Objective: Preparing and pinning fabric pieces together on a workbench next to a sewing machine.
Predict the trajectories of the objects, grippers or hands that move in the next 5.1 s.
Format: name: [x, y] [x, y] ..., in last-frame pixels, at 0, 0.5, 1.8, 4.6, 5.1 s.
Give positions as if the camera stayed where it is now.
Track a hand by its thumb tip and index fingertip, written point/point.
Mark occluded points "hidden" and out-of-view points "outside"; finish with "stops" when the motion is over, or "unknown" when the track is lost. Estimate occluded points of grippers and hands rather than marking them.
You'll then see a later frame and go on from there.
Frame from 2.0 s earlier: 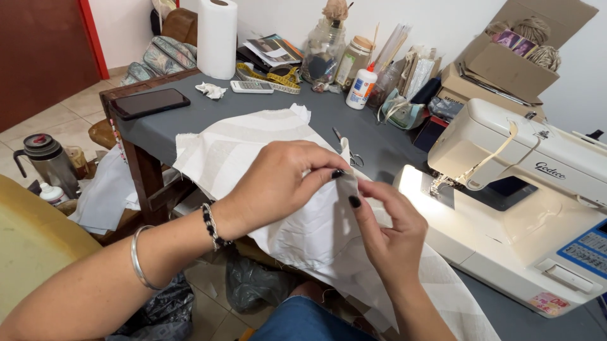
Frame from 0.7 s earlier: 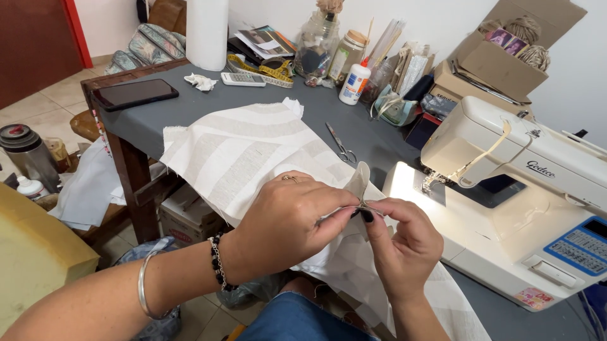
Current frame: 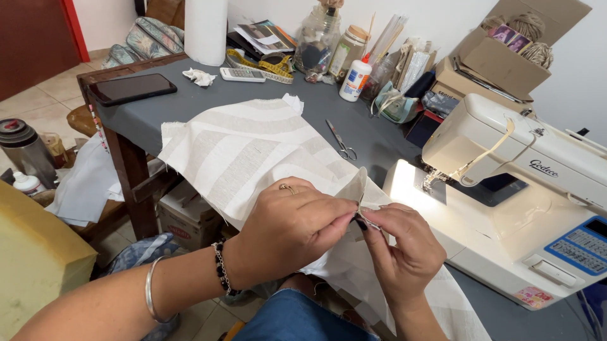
beige and white striped fabric with white lining: [299, 175] [310, 180] [316, 201] [370, 256] outside
left hand: [348, 209]/[353, 211] [320, 226]/[347, 211] [318, 178]/[326, 173] unknown
right hand: [368, 220]/[369, 212] [346, 225]/[345, 220] [336, 228]/[355, 200] outside unknown

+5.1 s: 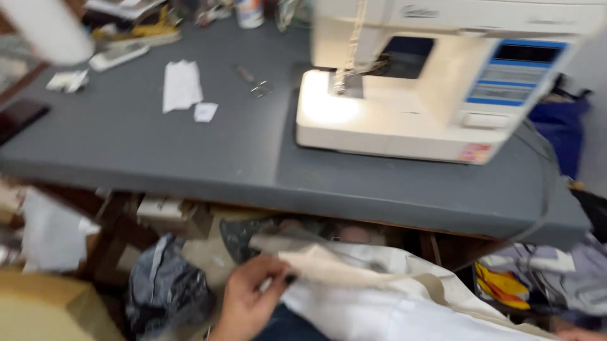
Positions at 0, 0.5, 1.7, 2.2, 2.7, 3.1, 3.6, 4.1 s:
beige and white striped fabric with white lining: [389, 294] [307, 258] hidden hidden [300, 255] [284, 250] [279, 250] [276, 249]

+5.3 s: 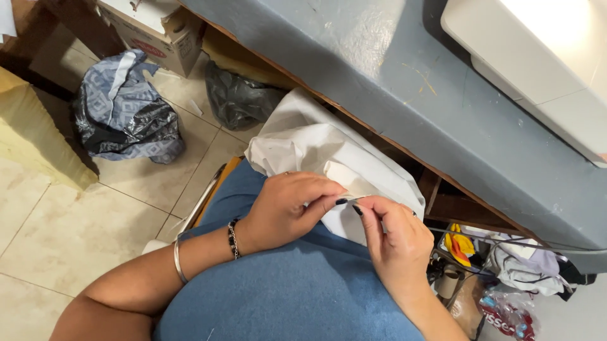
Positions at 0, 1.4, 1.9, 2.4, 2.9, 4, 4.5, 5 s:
beige and white striped fabric with white lining: [337, 166] [347, 158] [348, 156] [367, 170] [378, 173] [368, 166] [368, 167] [380, 176]
left hand: [338, 195]/[342, 196] [382, 225]/[383, 226] [382, 229]/[383, 229] [380, 241]/[385, 237] [375, 210]/[385, 206] [390, 207]/[394, 209] [392, 208]/[393, 211] [382, 204]/[383, 195]
right hand: [362, 207]/[365, 206] [404, 233]/[413, 234] [393, 238]/[400, 234] [407, 210]/[387, 209] [419, 192]/[413, 199] [409, 209]/[407, 208] [399, 217]/[405, 209] [429, 196]/[428, 196]

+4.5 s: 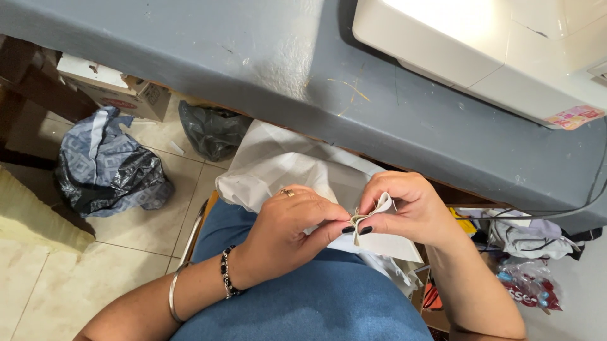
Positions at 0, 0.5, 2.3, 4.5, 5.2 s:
beige and white striped fabric with white lining: [318, 185] [329, 192] hidden outside outside
left hand: [345, 220]/[346, 223] [334, 219]/[331, 210] unknown
right hand: [358, 226]/[363, 216] [378, 201]/[378, 201] unknown

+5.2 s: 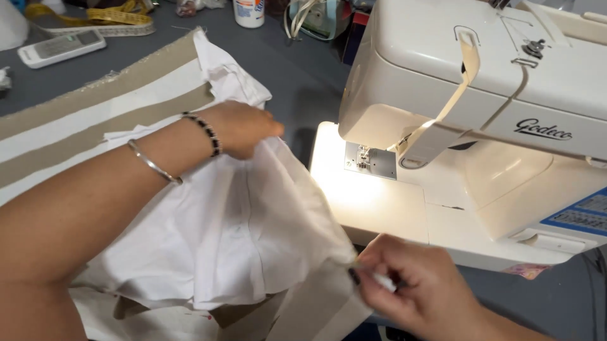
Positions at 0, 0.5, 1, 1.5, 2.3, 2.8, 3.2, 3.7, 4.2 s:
beige and white striped fabric with white lining: [199, 208] [71, 311] [243, 83] [216, 103] [199, 132] [184, 133] [191, 136] [199, 144] [208, 146]
right hand: [357, 281]/[361, 283] outside [321, 173]/[316, 182] [350, 204]/[348, 208] [343, 193]/[326, 187] [336, 193]/[324, 188] [347, 193]/[347, 192] [371, 201]/[363, 199] [359, 226]/[354, 207]

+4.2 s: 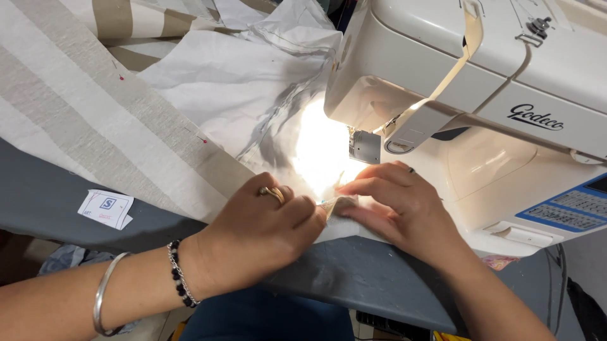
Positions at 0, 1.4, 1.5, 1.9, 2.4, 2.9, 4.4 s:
beige and white striped fabric with white lining: [185, 114] [160, 110] [163, 109] [176, 109] [190, 112] [205, 109] [155, 121]
left hand: [321, 217]/[317, 211] [246, 180]/[273, 193] [275, 180]/[277, 192] [326, 196]/[324, 195] [346, 201]/[338, 203] [347, 202]/[340, 206] [165, 151]/[181, 147]
right hand: [347, 212]/[343, 192] [357, 201]/[357, 198] [359, 199]/[357, 195] [363, 195]/[356, 191] [379, 193]/[363, 182] [358, 221]/[361, 192] [356, 212]/[357, 209]

